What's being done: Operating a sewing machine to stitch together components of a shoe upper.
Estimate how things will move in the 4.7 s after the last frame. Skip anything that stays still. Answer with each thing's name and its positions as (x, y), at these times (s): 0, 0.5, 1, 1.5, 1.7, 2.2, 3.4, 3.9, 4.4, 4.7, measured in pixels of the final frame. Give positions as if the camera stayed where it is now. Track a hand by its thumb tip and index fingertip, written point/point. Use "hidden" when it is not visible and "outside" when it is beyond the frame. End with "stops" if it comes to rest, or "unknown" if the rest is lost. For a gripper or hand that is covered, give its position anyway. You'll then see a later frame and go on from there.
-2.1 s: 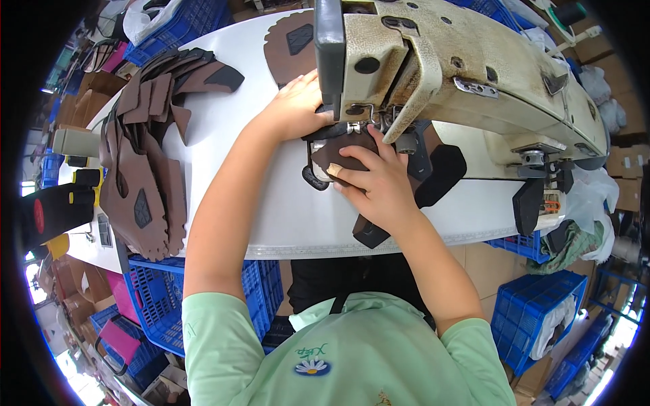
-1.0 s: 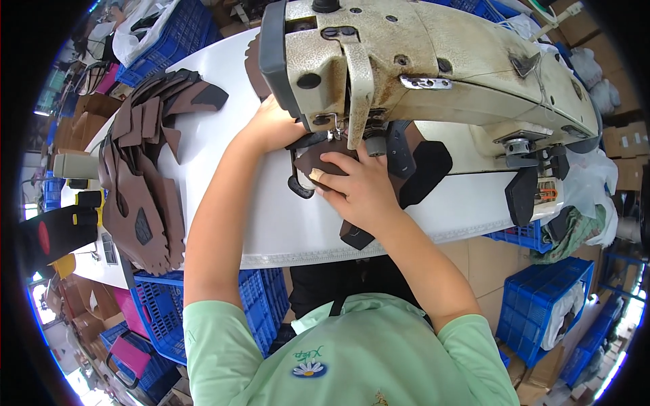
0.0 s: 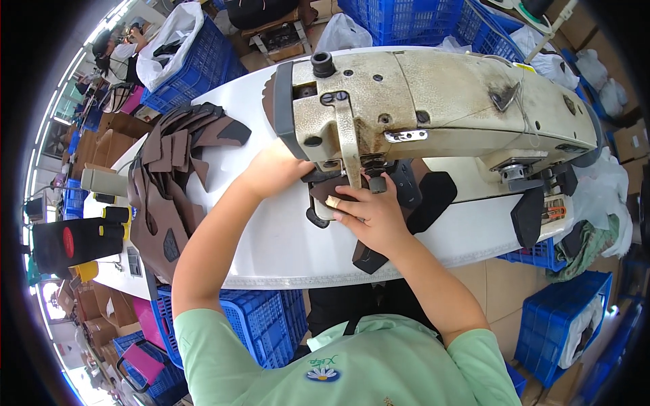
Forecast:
brown shoe upper with black patches: (327, 186) (330, 188) (337, 189) (324, 187) (321, 186) (329, 189) (321, 173) (318, 171) (313, 169) (313, 171)
left hand: (309, 168)/(321, 156) (303, 190)/(306, 173) (309, 193)/(313, 171) (274, 180)/(289, 155) (280, 179)/(295, 155) (300, 209)/(316, 183) (317, 206)/(335, 191) (319, 206)/(336, 189) (324, 204)/(342, 184) (314, 208)/(332, 191)
right hand: (338, 218)/(333, 205) (369, 217)/(357, 210) (370, 211)/(363, 196) (372, 214)/(359, 195) (371, 214)/(357, 196) (368, 211)/(362, 198) (379, 207)/(364, 195) (376, 208)/(362, 194) (374, 202)/(363, 190) (373, 200)/(364, 192)

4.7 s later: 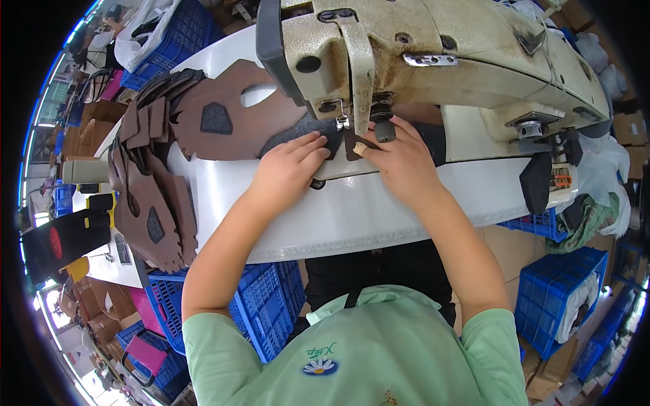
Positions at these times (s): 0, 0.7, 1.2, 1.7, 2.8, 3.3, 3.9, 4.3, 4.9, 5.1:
brown shoe upper with black patches: (305, 127) (304, 122) (295, 121) (288, 118) (275, 114) (271, 115) (270, 113) (254, 115) (262, 106) (261, 110)
left hand: (307, 168)/(327, 148) (316, 157)/(330, 143) (317, 158)/(328, 146) (328, 153)/(333, 143) (321, 136)/(332, 124) (321, 134)/(332, 122) (321, 135)/(331, 124) (316, 134)/(327, 122) stops
right hand: (374, 157)/(363, 148) (375, 143)/(362, 139) (369, 140)/(358, 133) (374, 137)/(365, 131) (370, 129)/(363, 121) (369, 128)/(360, 120) (370, 128)/(364, 122) (567, 126)/(571, 113) (580, 127)/(579, 125) (594, 121)/(590, 116)

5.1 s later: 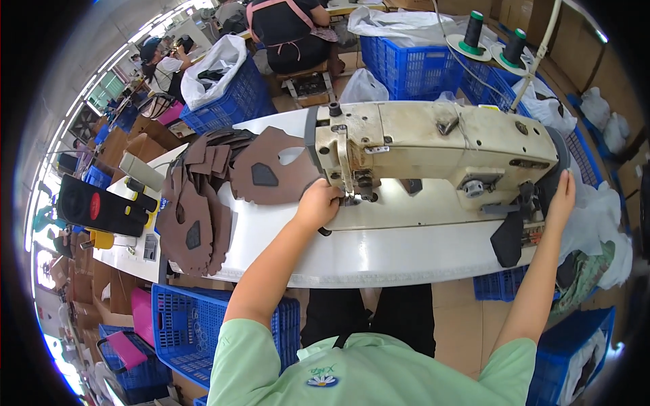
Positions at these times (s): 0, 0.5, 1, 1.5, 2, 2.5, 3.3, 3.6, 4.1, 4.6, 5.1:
brown shoe upper with black patches: (297, 176) (295, 177) (279, 174) (279, 180) (296, 187) (301, 192) (280, 185) (281, 187) (282, 187) (274, 189) (265, 195)
orange thread snips: (534, 235) (534, 235) (531, 240) (558, 240) (361, 238) (324, 191) (329, 222) (332, 221) (324, 214) (352, 246) (531, 239)
left hand: (333, 198)/(341, 193) (334, 198)/(338, 193) (308, 197)/(324, 186) (327, 198)/(323, 191) (339, 210)/(335, 189) (351, 203)/(346, 186) (308, 203)/(304, 183) (305, 208)/(300, 186) (304, 210)/(298, 186) (297, 209)/(296, 187) (289, 210)/(290, 188)
right hand: (565, 173)/(565, 171) (569, 178)/(569, 177) (533, 244)/(531, 236) (566, 229)/(561, 227) (366, 239)/(361, 221) (323, 192)/(349, 162) (329, 224)/(333, 217) (336, 198)/(327, 206) (327, 193)/(323, 198) (360, 243)/(358, 239) (531, 240)/(528, 233)

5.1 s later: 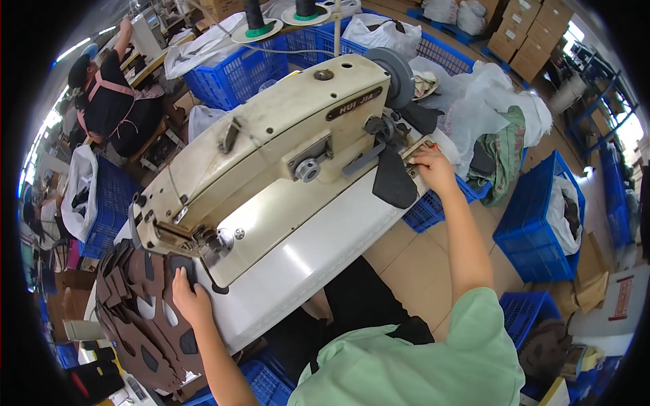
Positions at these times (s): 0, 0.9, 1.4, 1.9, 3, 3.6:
brown shoe upper with black patches: (168, 289) (162, 292) (99, 291) (125, 353) (296, 324) (287, 317)
black fabric patch: (419, 117) (423, 98) (287, 230) (155, 356) (324, 288) (242, 275)
left hand: (193, 288)/(181, 269) (185, 292)/(176, 274) (137, 328)/(127, 313) (219, 352)/(172, 358) (248, 299)/(230, 279) (247, 277)/(228, 259)
right hand: (420, 161)/(413, 156) (415, 104)/(431, 95) (316, 227)/(316, 150) (173, 370)/(167, 349) (310, 279)/(322, 282) (260, 283)/(247, 266)

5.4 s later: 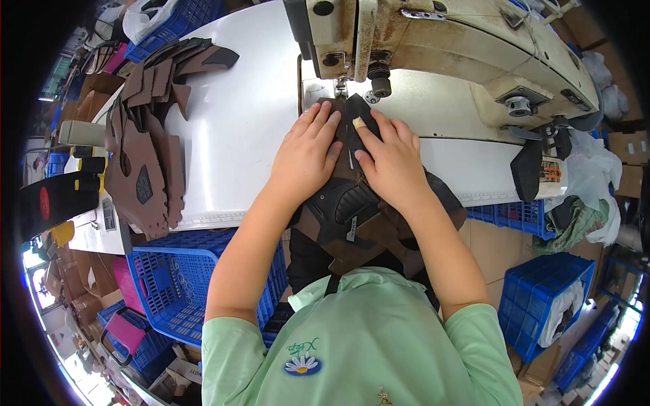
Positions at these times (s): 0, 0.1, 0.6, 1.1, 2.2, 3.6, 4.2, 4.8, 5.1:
brown shoe upper with black patches: (355, 213) (355, 213) (354, 212) (354, 212) (351, 202) (352, 201) (352, 200) (349, 193) (351, 190)
right hand: (362, 155)/(360, 125) (361, 155)/(360, 124) (359, 154)/(362, 123) (359, 154)/(360, 123) (356, 143)/(355, 113) unknown

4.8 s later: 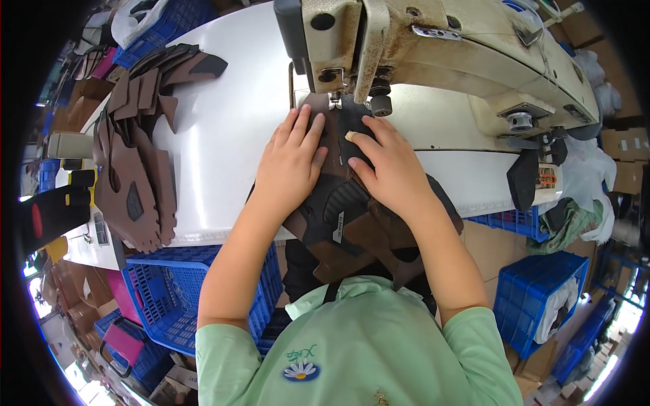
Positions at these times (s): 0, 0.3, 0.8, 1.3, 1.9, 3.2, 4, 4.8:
brown shoe upper with black patches: (345, 208) (346, 204) (349, 195) (349, 182) (348, 180) (350, 170) (351, 155) (351, 148)
black fabric patch: (352, 124) (350, 124) (353, 118) (356, 112) (353, 111) (352, 106) (354, 100) hidden
left hand: (321, 149)/(319, 115) (319, 142)/(312, 113) (323, 133)/(313, 105) (322, 123)/(313, 95) (328, 135)/(315, 99) (323, 116)/(318, 91) (321, 98)/(318, 73) (319, 93)/(316, 70)
right hand: (354, 163)/(353, 137) (353, 155)/(358, 138) (353, 145)/(359, 130) (359, 136)/(358, 119) (358, 137)/(358, 135) (358, 128)/(357, 123) (360, 119)/(356, 107) (360, 114)/(357, 101)

